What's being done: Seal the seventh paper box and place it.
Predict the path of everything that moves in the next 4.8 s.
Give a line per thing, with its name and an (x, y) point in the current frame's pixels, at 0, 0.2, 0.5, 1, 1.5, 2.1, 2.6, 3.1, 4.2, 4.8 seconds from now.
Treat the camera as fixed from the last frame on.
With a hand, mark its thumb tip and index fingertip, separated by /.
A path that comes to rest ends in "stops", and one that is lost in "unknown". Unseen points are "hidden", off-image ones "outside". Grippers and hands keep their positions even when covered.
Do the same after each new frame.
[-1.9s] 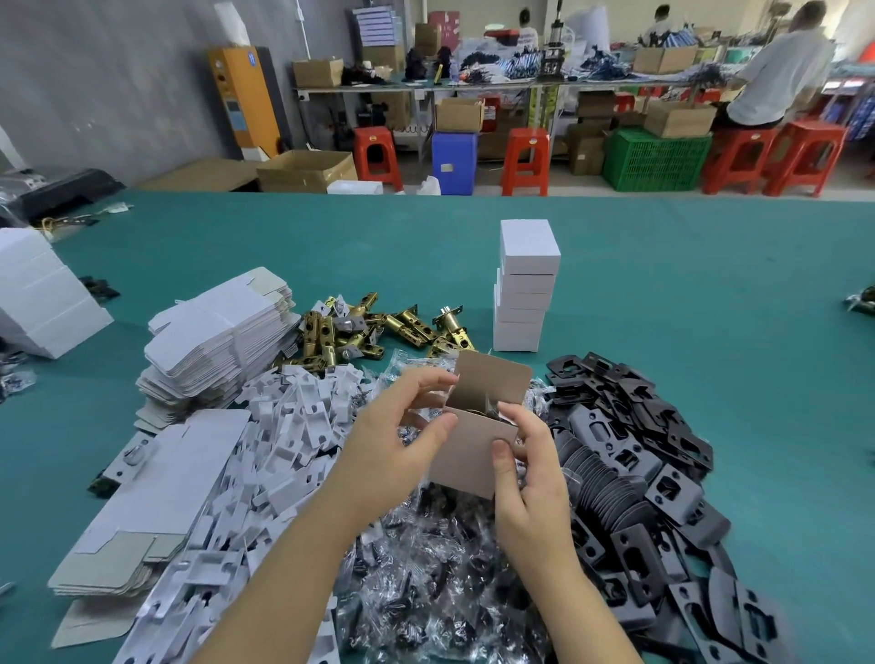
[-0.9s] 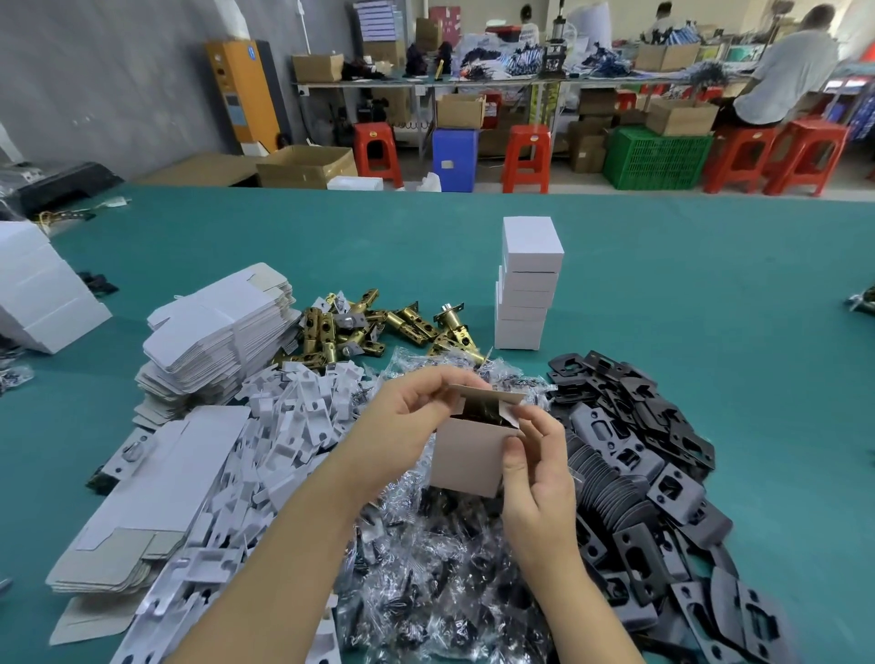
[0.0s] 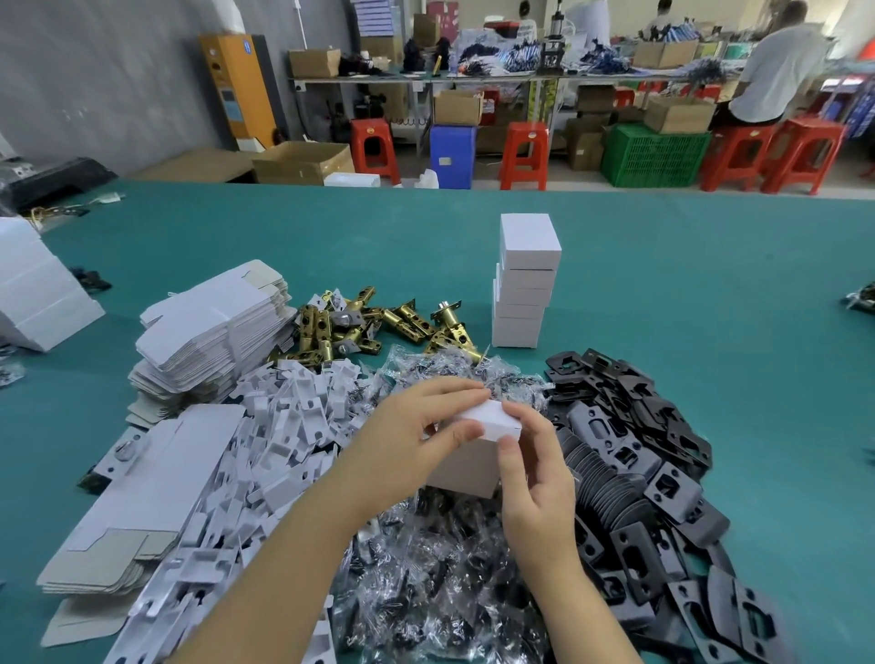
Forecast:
white paper box: (473, 450) (473, 452) (472, 452) (474, 452) (472, 454) (474, 455) (476, 455) (475, 454) (567, 367) (566, 316)
left hand: (478, 422)/(492, 383) (475, 422)/(490, 384) (475, 421)/(491, 388) (480, 405)/(494, 387) (480, 408)/(495, 389) (476, 424)/(495, 388) (472, 432)/(479, 376) (463, 438)/(486, 391) (451, 411)/(462, 333) (466, 430)/(470, 390)
right hand: (509, 436)/(503, 401) (505, 435)/(506, 403) (502, 436)/(510, 394) (493, 440)/(521, 388) (509, 441)/(517, 390) (510, 439)/(500, 400) (511, 443)/(501, 421) (511, 439)/(499, 414) (582, 357)/(579, 348) (576, 309)/(586, 299)

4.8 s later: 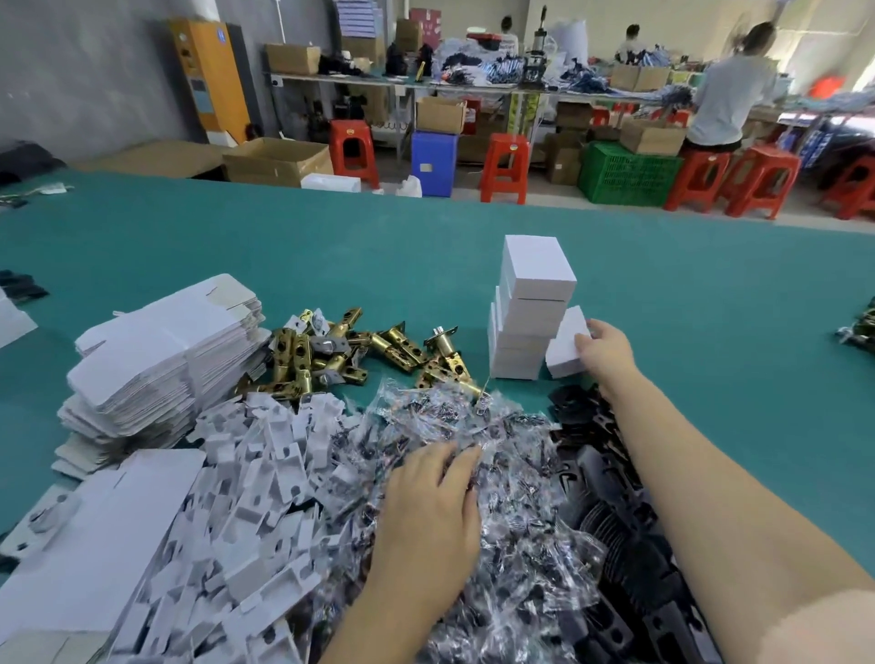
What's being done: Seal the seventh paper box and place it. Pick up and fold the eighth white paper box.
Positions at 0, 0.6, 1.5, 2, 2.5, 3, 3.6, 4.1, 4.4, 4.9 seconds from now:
white paper box: (567, 344) (562, 347) (562, 340) (546, 340) (548, 349) stops
white paper box: (93, 550) (93, 550) (93, 550) (93, 550) (93, 550) (93, 550) outside (11, 591) (15, 588) (9, 595)
left hand: (472, 487)/(475, 436) (475, 487)/(477, 437) (477, 488)/(480, 443) (476, 486)/(479, 442) (458, 469)/(468, 446) (410, 392)/(438, 386) (167, 468)/(172, 482) (154, 508)/(157, 502) (149, 506)/(158, 495) (137, 500)/(155, 505)
right hand: (580, 337)/(588, 326) (558, 350)/(565, 341) (523, 369)/(534, 339) (510, 366)/(528, 329) (447, 425)/(439, 407) (443, 486)/(444, 461) (445, 484)/(442, 450) stops

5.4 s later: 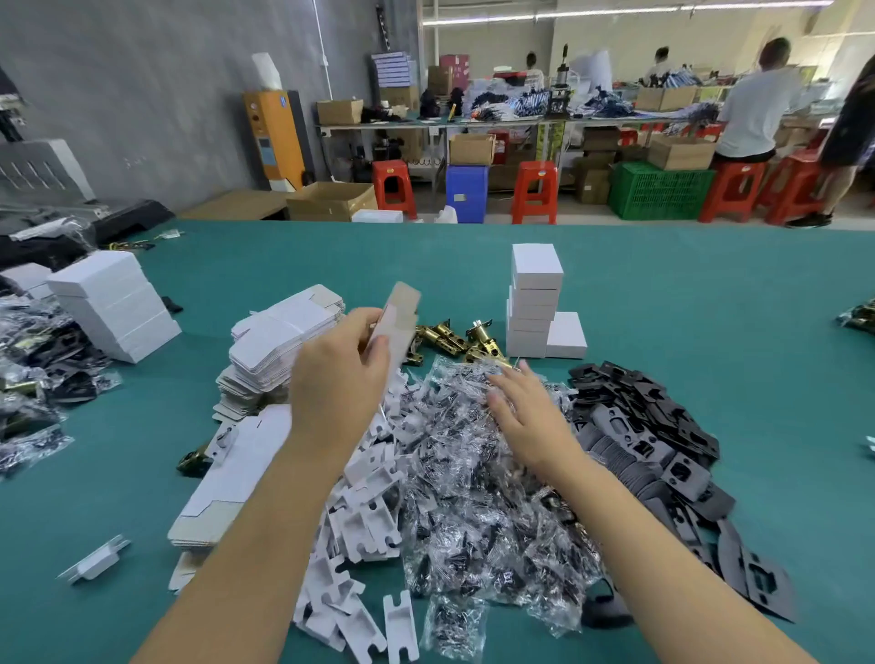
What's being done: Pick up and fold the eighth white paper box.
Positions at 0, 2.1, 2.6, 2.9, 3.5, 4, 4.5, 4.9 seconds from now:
white paper box: (387, 344) (518, 460) (513, 462) (511, 472) (502, 476) (511, 491) stops
left hand: (375, 332)/(382, 321) (507, 420)/(488, 369) (501, 416)/(471, 375) (501, 428)/(472, 380) (488, 426)/(487, 386) (490, 430)/(497, 418) stops
right hand: (489, 392)/(489, 372) (537, 428)/(512, 424) (531, 431)/(516, 416) (531, 432)/(531, 390) (523, 442)/(519, 413) (530, 438)/(520, 416) (536, 438)/(524, 415) (535, 439)/(521, 424)

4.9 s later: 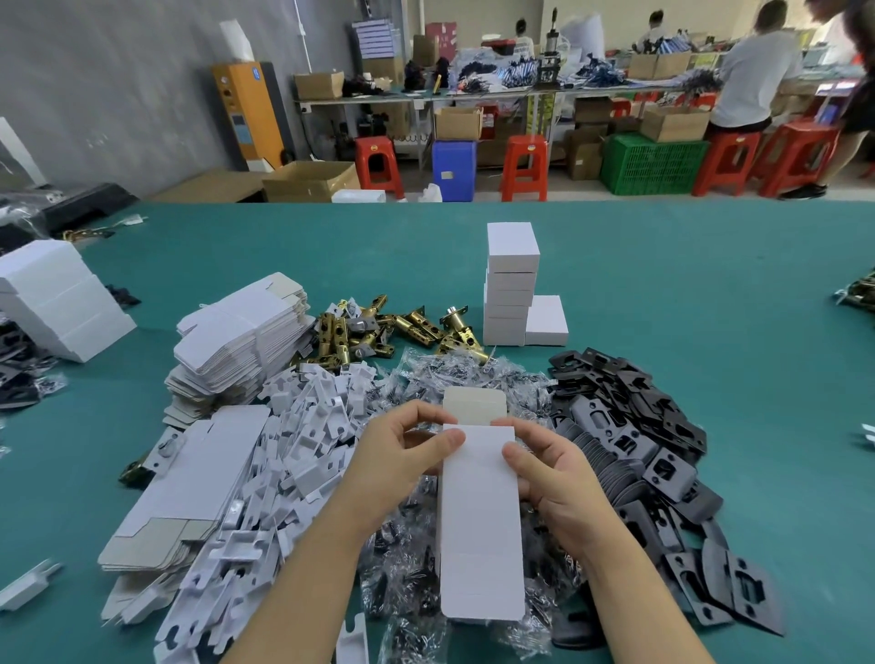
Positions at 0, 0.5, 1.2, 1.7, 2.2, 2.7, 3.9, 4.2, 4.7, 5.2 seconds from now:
white paper box: (480, 502) (476, 506) (480, 526) (482, 526) (490, 492) (487, 501) (493, 508) (499, 506) (507, 491) (499, 397)
left hand: (459, 435)/(455, 422) (454, 428)/(448, 398) (448, 411)/(456, 441) (474, 444)/(487, 427) (463, 413)/(472, 399) (458, 402)/(477, 401) (459, 404)/(485, 402) (480, 433)/(492, 393) (471, 414)/(490, 391) (485, 444)/(492, 405)
right hand: (501, 444)/(489, 426) (495, 448)/(503, 396) (484, 453)/(478, 433) (493, 440)/(484, 430) (487, 447)/(470, 423) (478, 467)/(461, 442) (483, 460)/(460, 451) (492, 455)/(469, 453) (500, 438)/(489, 406) (529, 423)/(501, 405)

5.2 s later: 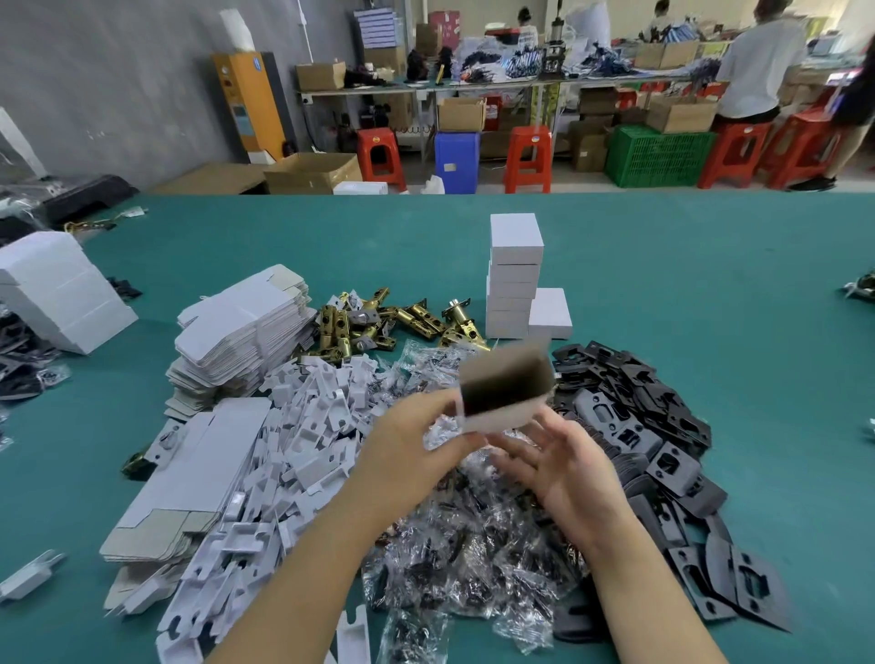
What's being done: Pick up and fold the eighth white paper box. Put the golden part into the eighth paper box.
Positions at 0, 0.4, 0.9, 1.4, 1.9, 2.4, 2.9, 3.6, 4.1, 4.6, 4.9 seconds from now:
white paper box: (502, 390) (498, 406) (510, 397) (506, 402) (501, 403) (502, 404) (501, 404) (486, 412) (488, 411) (490, 410) (486, 418)
golden metal latch: hidden hidden hidden (375, 300) (372, 288) (384, 358) (425, 381) (427, 312) (475, 350) (466, 363) hidden
left hand: (487, 437)/(494, 398) (488, 453)/(491, 436) (416, 366)/(420, 381) (382, 318)/(365, 300) (366, 296)/(364, 296) (414, 340)/(416, 355) (427, 363)/(436, 381) (426, 304)/(425, 258) (463, 350)/(479, 317) (465, 364)/(483, 359) (462, 361)/(476, 360)
right hand: (531, 417)/(503, 399) (508, 428)/(499, 396) (517, 423)/(515, 393) (511, 425)/(512, 396) (502, 422)/(507, 399) (507, 427)/(509, 400) (510, 426)/(510, 402) (498, 435)/(501, 405) stops

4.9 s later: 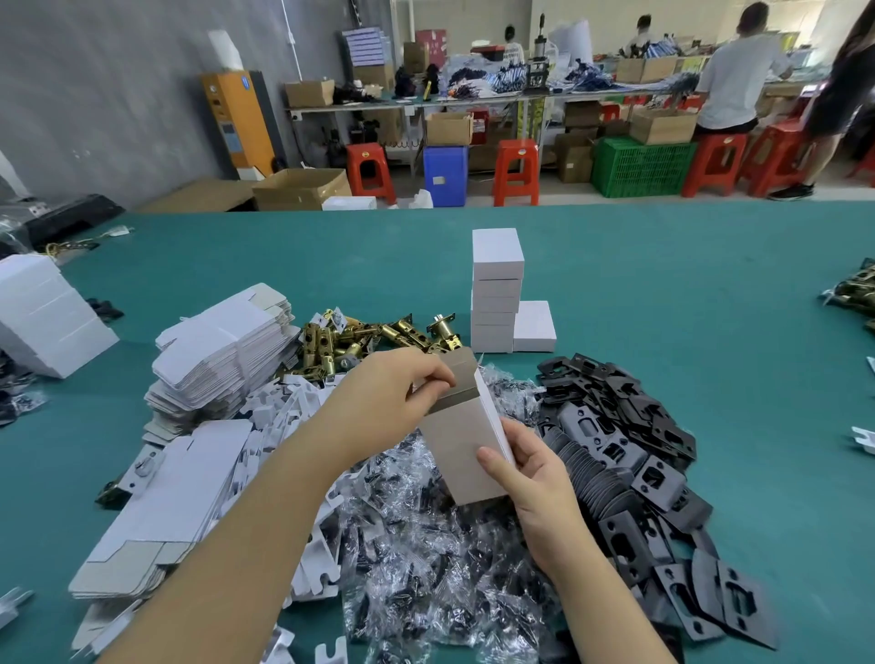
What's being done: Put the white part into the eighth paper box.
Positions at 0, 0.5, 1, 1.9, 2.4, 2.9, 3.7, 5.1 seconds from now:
white plastic part: hidden hidden (309, 410) (389, 385) hidden hidden hidden (391, 392)
left hand: (442, 380)/(456, 378) (338, 381)/(348, 383) (321, 435)/(315, 402) (371, 375)/(398, 375) (363, 401)/(372, 402) (320, 473)/(316, 460) (349, 419)/(335, 425) (406, 397)/(412, 395)

